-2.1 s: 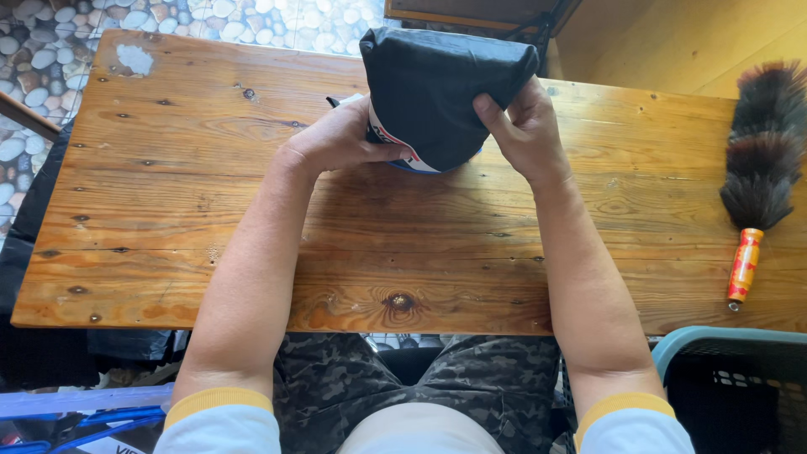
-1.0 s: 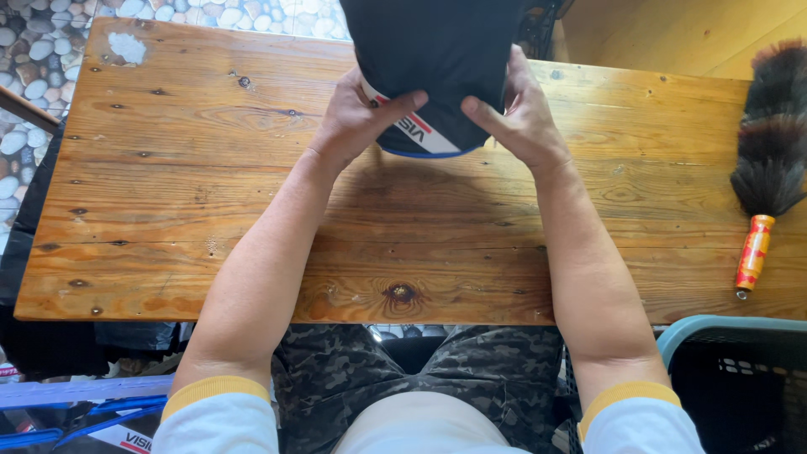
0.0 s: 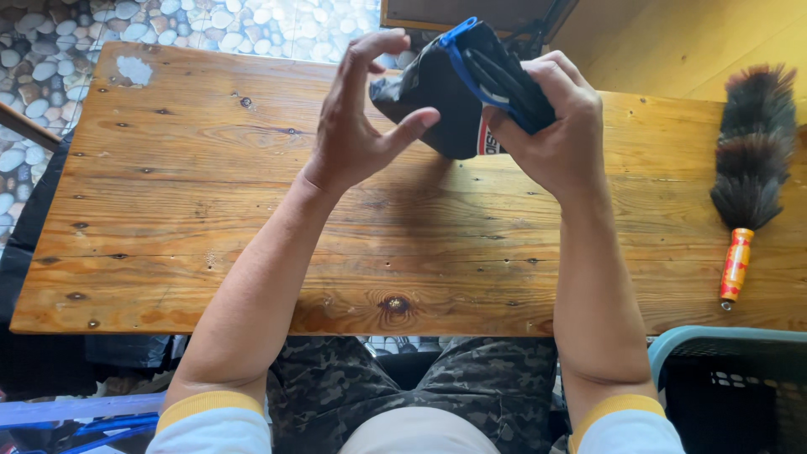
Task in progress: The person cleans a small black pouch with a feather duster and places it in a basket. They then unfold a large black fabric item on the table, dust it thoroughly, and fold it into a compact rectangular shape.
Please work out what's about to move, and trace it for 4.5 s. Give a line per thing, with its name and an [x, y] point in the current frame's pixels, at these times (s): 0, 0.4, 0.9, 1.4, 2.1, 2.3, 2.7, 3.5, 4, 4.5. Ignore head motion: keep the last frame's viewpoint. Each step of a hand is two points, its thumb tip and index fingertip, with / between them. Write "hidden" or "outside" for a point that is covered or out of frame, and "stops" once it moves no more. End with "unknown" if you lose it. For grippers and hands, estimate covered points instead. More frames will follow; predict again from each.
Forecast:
black pouch with blue zipper: [460, 96] [458, 154] [446, 155] [454, 161] [458, 170] [458, 171] [454, 170] [453, 173] [467, 168] [466, 167]
left hand: [436, 110]/[403, 46] [449, 140]/[433, 86] [434, 119]/[422, 97] [439, 134]/[430, 105] [450, 145]/[451, 101] [449, 143]/[453, 124] [443, 141]/[444, 130] [445, 138]/[450, 134] [452, 170]/[457, 129] [453, 156]/[453, 130]
right hand: [489, 103]/[500, 86] [488, 152]/[477, 111] [463, 124]/[461, 93] [474, 121]/[469, 121] [482, 127]/[485, 142] [479, 130]/[484, 144] [473, 132]/[475, 134] [462, 170]/[479, 157] [470, 148]/[491, 138] [472, 139]/[490, 137]

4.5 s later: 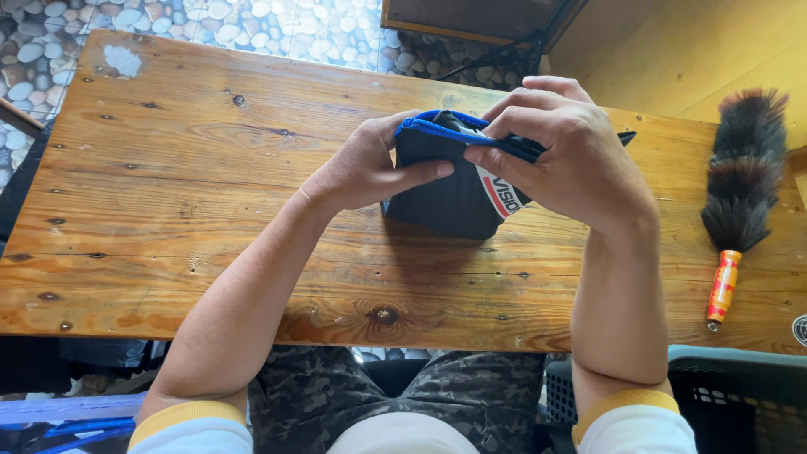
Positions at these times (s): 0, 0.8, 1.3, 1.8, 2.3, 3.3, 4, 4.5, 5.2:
black pouch with blue zipper: [462, 180] [454, 185] [451, 187] [457, 188] [449, 191] [447, 191] [452, 186] [464, 166] [454, 176]
left hand: [449, 168]/[450, 141] [448, 163]/[439, 134] [449, 166]/[449, 129] [448, 169]/[450, 150] [446, 170]/[443, 155] [442, 163]/[451, 157] [446, 176]/[438, 80] [449, 171]/[446, 143] [447, 158]/[435, 124]
right hand: [469, 153]/[488, 151] [455, 168]/[477, 159] [459, 170]/[475, 157] [457, 178]/[473, 151] [449, 177]/[463, 164] [451, 178]/[465, 169] [455, 156]/[473, 149] [465, 146]/[486, 138] [455, 157]/[469, 146]

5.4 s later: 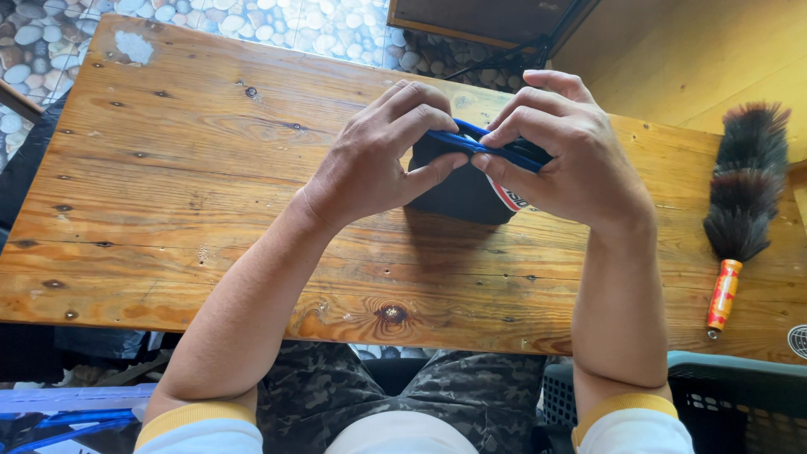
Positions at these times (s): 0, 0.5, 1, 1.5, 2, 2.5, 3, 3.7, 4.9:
black pouch with blue zipper: [473, 179] [464, 179] [466, 179] [458, 180] [460, 204] [466, 201] [472, 208] [451, 211] [467, 198]
left hand: [464, 159]/[454, 130] [458, 151]/[444, 146] [460, 146]/[461, 112] [457, 147]/[453, 137] [458, 153]/[456, 123] [467, 156]/[461, 141] [467, 153]/[465, 137] [443, 144]/[459, 126] [448, 134]/[461, 113]
right hand: [472, 160]/[490, 149] [465, 149]/[479, 137] [468, 150]/[473, 141] [466, 148]/[474, 140] [410, 159]/[412, 129] [418, 149]/[422, 171] [409, 162]/[385, 160] [414, 143]/[422, 137] [468, 107]/[450, 101]

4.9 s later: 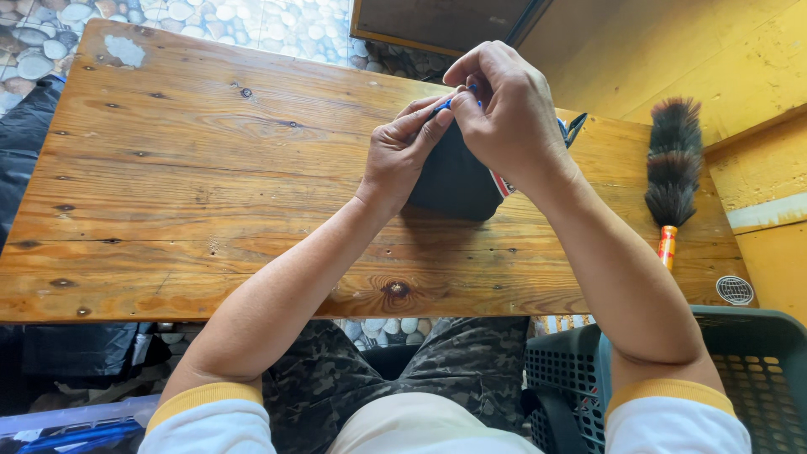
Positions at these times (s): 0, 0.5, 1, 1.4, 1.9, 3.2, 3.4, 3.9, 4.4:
left hand: [447, 117]/[456, 99] [445, 108]/[447, 93] [413, 105]/[409, 100] [451, 157]/[453, 125] [464, 147]/[450, 139] [464, 144]/[463, 113] [459, 145]/[461, 110] [468, 148]/[464, 132] [464, 171]/[451, 149]
right hand: [466, 92]/[452, 86] [478, 88]/[464, 86] [466, 136]/[481, 104] [473, 172]/[468, 146] [473, 165]/[471, 146] [473, 147]/[478, 141] [476, 147]/[478, 114] [474, 147]/[477, 140] [464, 168]/[474, 150]

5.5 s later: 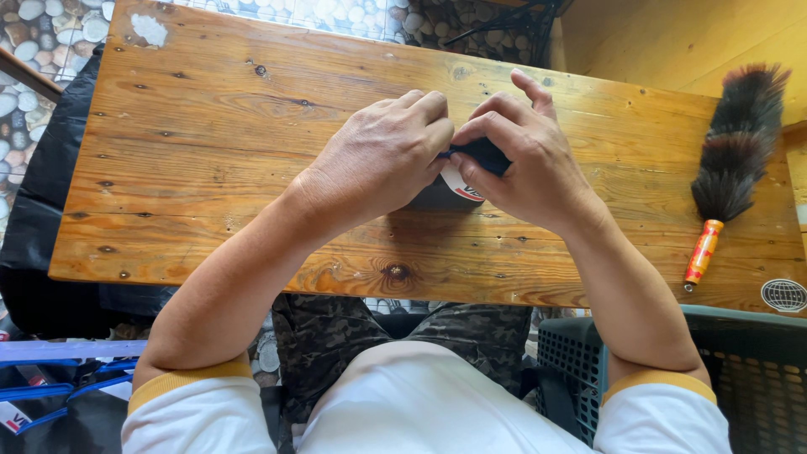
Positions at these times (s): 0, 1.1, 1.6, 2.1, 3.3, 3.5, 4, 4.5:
black pouch with blue zipper: [448, 183] [438, 170] [438, 170] [436, 171] [441, 172] stops
left hand: [453, 162]/[434, 146] [421, 148]/[421, 130] [394, 131]/[394, 136] [394, 124]/[409, 128] [419, 152]/[429, 132] [427, 142]/[447, 135] [437, 161]/[419, 138] [433, 165]/[418, 147]

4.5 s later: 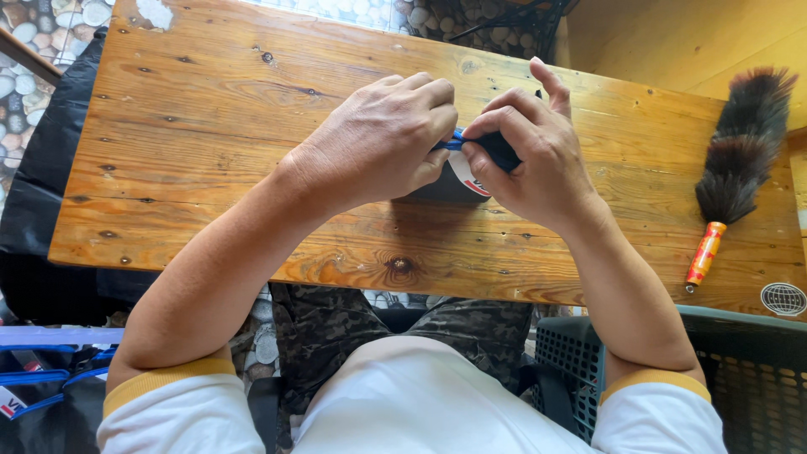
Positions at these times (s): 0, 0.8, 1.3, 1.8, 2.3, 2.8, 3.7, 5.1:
black pouch with blue zipper: [451, 170] [450, 169] [447, 167] [442, 163] [444, 166] [441, 165] [438, 174] [437, 158]
left hand: [444, 158]/[429, 139] [443, 153]/[435, 132] [446, 146]/[461, 125] [416, 134]/[412, 121] [409, 111]/[416, 113] [415, 137]/[406, 94] [442, 133]/[441, 130] [422, 112]/[435, 95]
right hand: [467, 137]/[468, 136] [453, 139]/[460, 135] [457, 142]/[461, 128] [451, 134]/[456, 133] [454, 135]/[458, 130] [453, 136]/[455, 130] [418, 128]/[449, 112] [480, 105]/[488, 117]

